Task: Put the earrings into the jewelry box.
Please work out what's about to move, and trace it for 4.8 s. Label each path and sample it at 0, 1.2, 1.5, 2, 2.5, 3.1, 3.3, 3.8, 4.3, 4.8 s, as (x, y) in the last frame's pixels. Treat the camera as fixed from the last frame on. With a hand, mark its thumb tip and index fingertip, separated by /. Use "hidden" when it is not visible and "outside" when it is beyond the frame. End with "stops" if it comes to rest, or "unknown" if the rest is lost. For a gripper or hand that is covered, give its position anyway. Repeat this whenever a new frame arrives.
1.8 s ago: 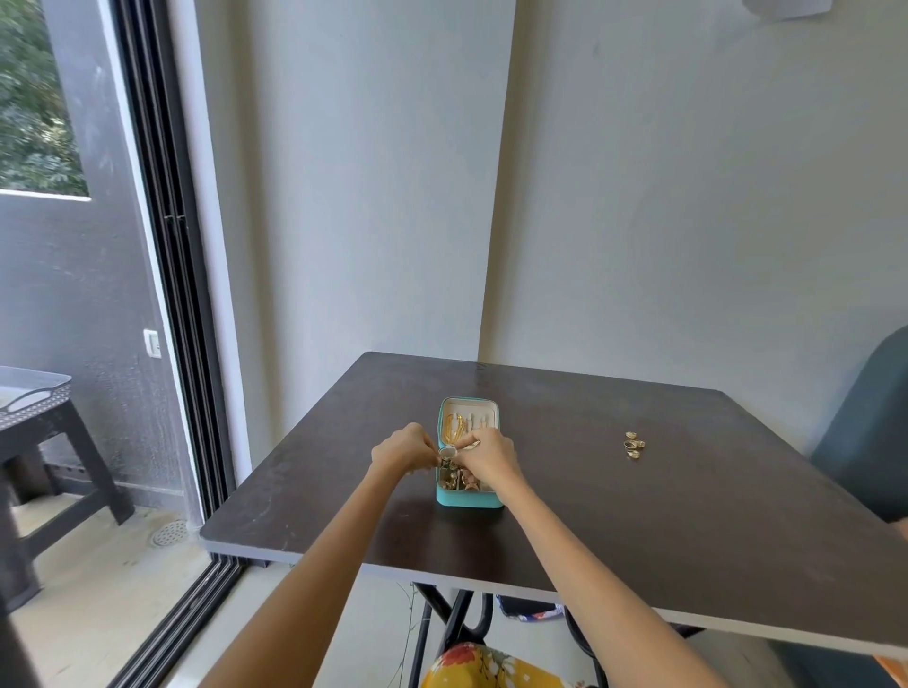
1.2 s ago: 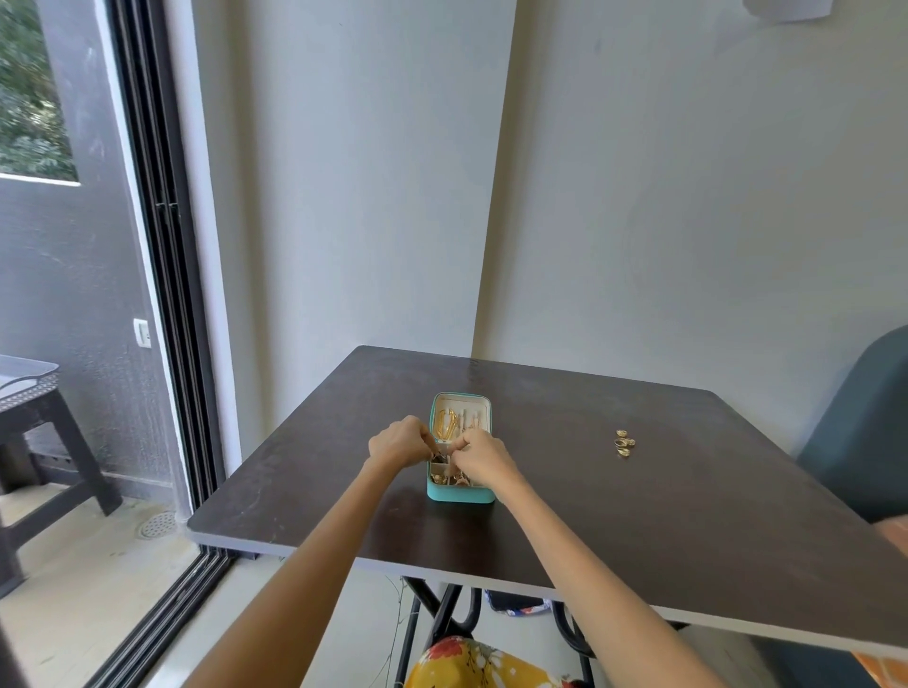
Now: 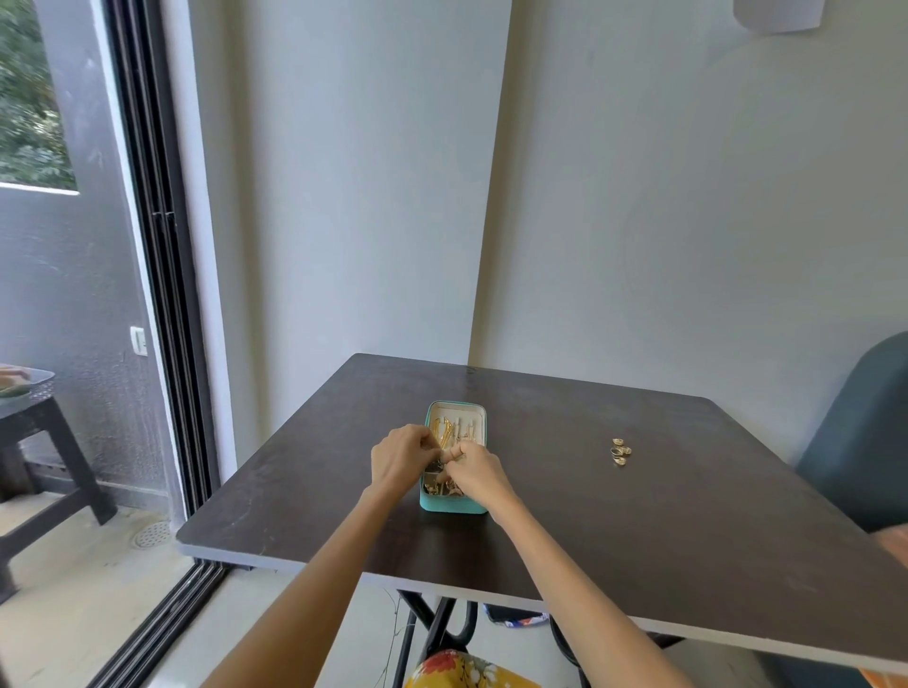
gold earring: (620, 461) (620, 461) (620, 461) (621, 464) (545, 447) (472, 449) (466, 446) (468, 454) (474, 461) (475, 462)
left hand: (441, 446)/(431, 453) (567, 450)/(570, 448) (608, 462)/(609, 450) (617, 457)/(618, 460) (546, 444)/(545, 453) (469, 449)/(473, 448) (461, 440)/(468, 441) (465, 447)/(466, 445) (468, 455)/(467, 454) (475, 452)/(471, 453)
right hand: (450, 467)/(440, 464) (583, 455)/(577, 453) (647, 473)/(636, 461) (631, 463)/(623, 456) (551, 452)/(544, 442) (480, 453)/(474, 444) (475, 451)/(470, 442) (473, 454)/(467, 447) (510, 454)/(484, 458) (503, 464)/(482, 462)

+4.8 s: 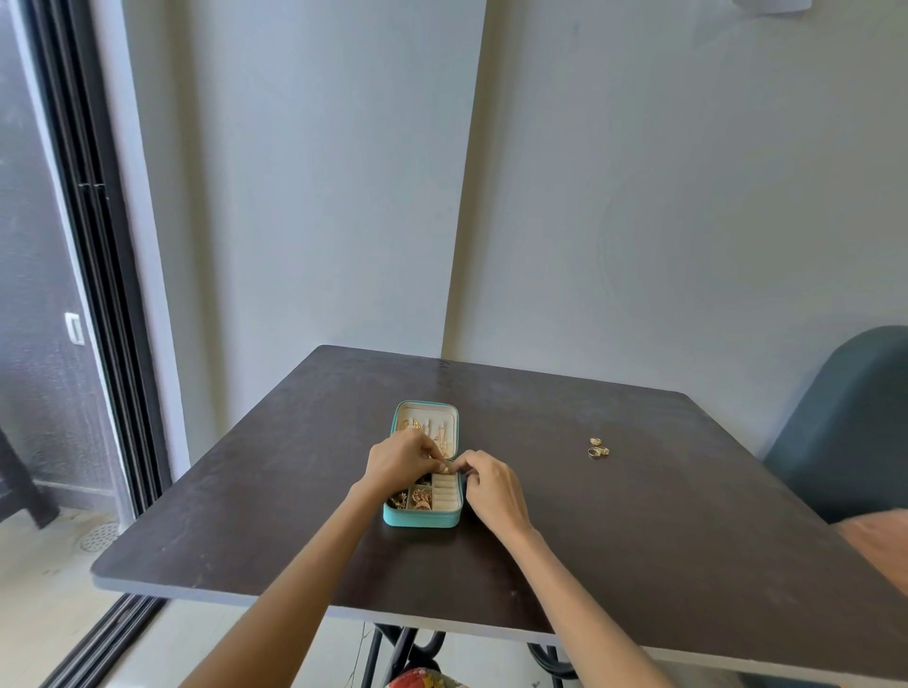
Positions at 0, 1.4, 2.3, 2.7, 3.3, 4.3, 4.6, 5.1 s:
gold earring: (593, 452) (600, 451) (513, 448) (450, 452) (448, 471) stops
left hand: (446, 459)/(442, 459) (592, 452)/(589, 451) (508, 447)/(511, 443) (443, 461)/(451, 447) (442, 471)/(448, 463) (441, 469)/(443, 465) stops
right hand: (476, 471)/(454, 470) (614, 461)/(606, 449) (519, 453)/(516, 439) (446, 463)/(450, 453) (452, 472)/(451, 468) (449, 475)/(462, 462) stops

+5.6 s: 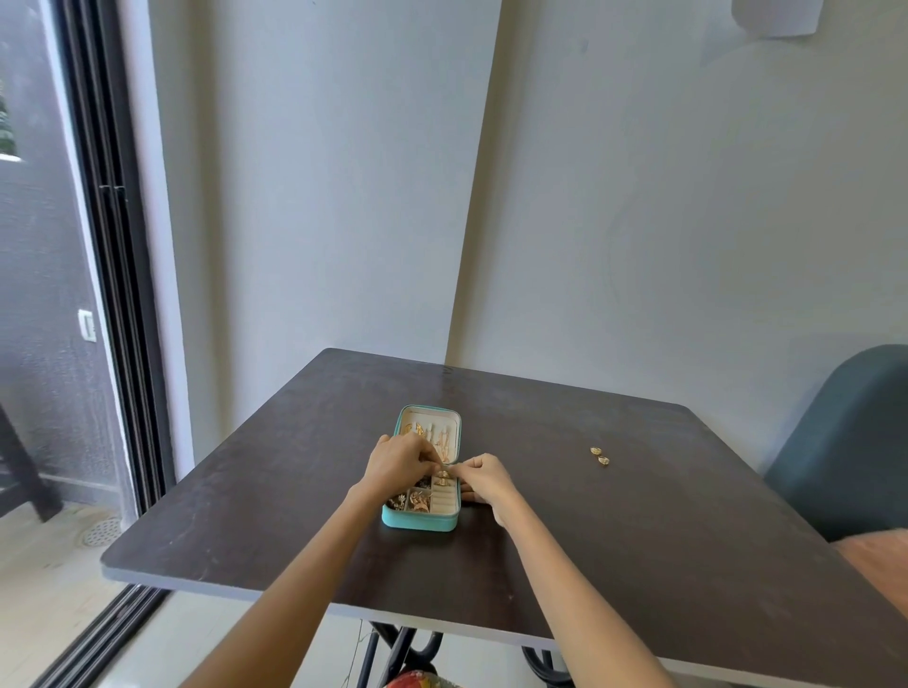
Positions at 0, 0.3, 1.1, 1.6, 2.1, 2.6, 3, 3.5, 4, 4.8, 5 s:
gold earring: (603, 460) (603, 460) (603, 460) (603, 460) (603, 460) (600, 461) (580, 452) (502, 444) (440, 479) stops
left hand: (439, 463)/(439, 462) (440, 464)/(440, 461) (441, 474)/(441, 469) (528, 441)/(528, 444) (587, 464)/(591, 453) (602, 463)/(604, 458) (579, 450)/(581, 451) (506, 449)/(502, 450) (439, 480)/(441, 473) (437, 467)/(437, 465) (440, 467)/(439, 464)
right hand: (443, 466)/(449, 480) (440, 469)/(451, 480) (442, 467)/(447, 477) (536, 454)/(535, 459) (608, 459)/(606, 455) (608, 461)/(598, 468) (586, 456)/(581, 446) (505, 449)/(502, 440) (447, 493)/(446, 479) (451, 486)/(446, 482) (452, 481)/(450, 471)

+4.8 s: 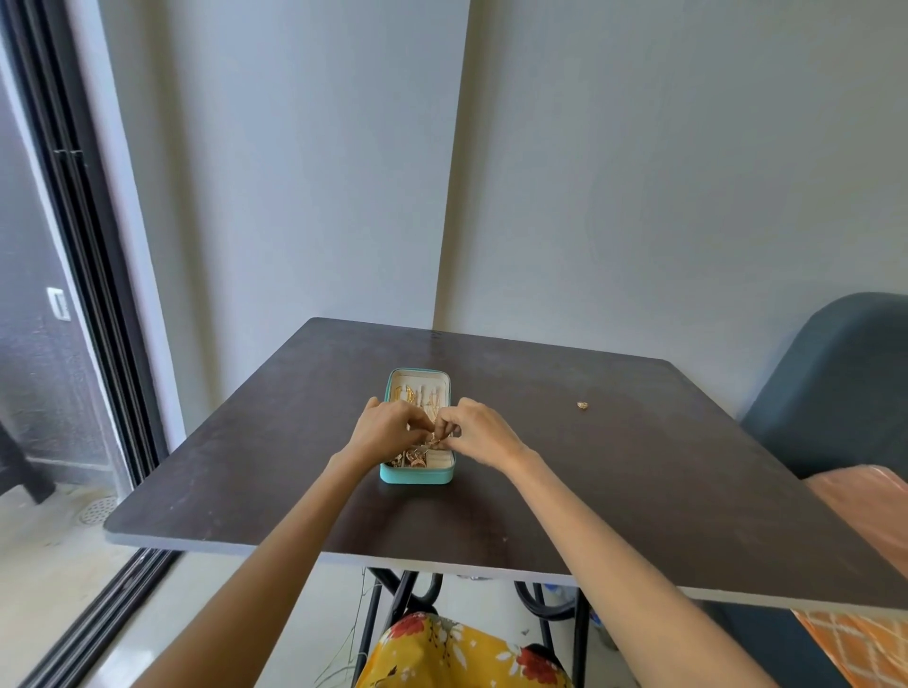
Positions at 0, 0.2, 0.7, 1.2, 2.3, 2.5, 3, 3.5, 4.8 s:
gold earring: (582, 404) (582, 404) (582, 404) (582, 404) (582, 404) (582, 404) (582, 404) (579, 405) (444, 432)
left hand: (430, 425)/(430, 423) (433, 425)/(432, 422) (428, 428)/(431, 426) (426, 436)/(433, 433) (427, 429)/(432, 429) (426, 429)/(439, 432) (516, 403)/(519, 396) (574, 404)/(568, 392) (432, 432)/(440, 424)
right hand: (444, 442)/(440, 438) (445, 437)/(443, 428) (441, 442)/(440, 439) (442, 435)/(452, 449) (440, 441)/(451, 433) (440, 441)/(451, 431) (525, 406)/(524, 413) (585, 403)/(583, 403) (448, 429)/(449, 446)

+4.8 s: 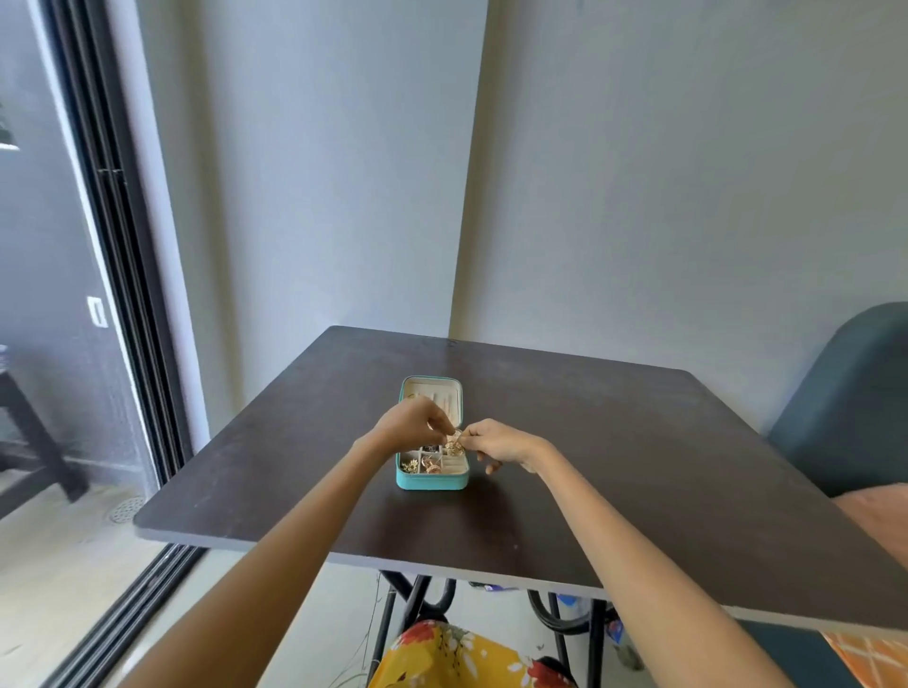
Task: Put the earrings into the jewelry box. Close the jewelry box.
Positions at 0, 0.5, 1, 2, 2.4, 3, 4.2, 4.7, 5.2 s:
teal jewelry box: (431, 443) (431, 443) (431, 443) (431, 443) (431, 443) (431, 443) (431, 442) (433, 443) (485, 436)
gold earring: (455, 440) (453, 446) (455, 449) (452, 452) (449, 459) (449, 459) hidden hidden hidden
left hand: (444, 440)/(451, 432) (442, 445)/(455, 436) (445, 447)/(451, 443) (436, 441)/(442, 435) (423, 460)/(427, 450) (392, 419)/(391, 416) (417, 437)/(414, 423) (400, 428)/(405, 423) (450, 428)/(451, 420)
right hand: (459, 438)/(460, 454) (454, 446)/(454, 461) (454, 447)/(463, 444) (447, 448)/(464, 447) (428, 473)/(456, 451) (468, 428)/(470, 426) (448, 456)/(464, 423) (451, 440)/(463, 422) (507, 431)/(507, 410)

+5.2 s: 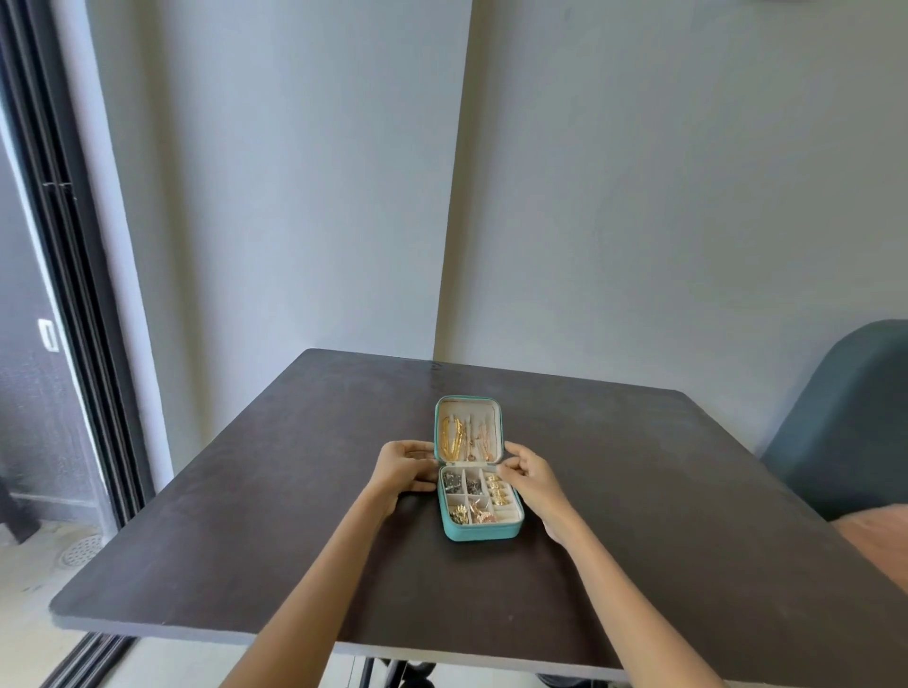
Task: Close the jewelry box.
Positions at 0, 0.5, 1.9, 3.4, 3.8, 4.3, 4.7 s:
teal jewelry box: (475, 477) (483, 489) (494, 477) (493, 477) (496, 473) (497, 466) (509, 472)
left hand: (437, 467)/(438, 457) (442, 475)/(447, 456) (496, 511)/(452, 435) (444, 461)/(460, 456) (447, 469)/(453, 470) (478, 489)/(471, 488) (488, 492)/(484, 481)
right hand: (499, 469)/(499, 444) (511, 466)/(501, 454) (480, 494)/(524, 445) (483, 509)/(511, 454) (487, 499)/(516, 450) (489, 500)/(492, 450) (492, 491)/(497, 493)

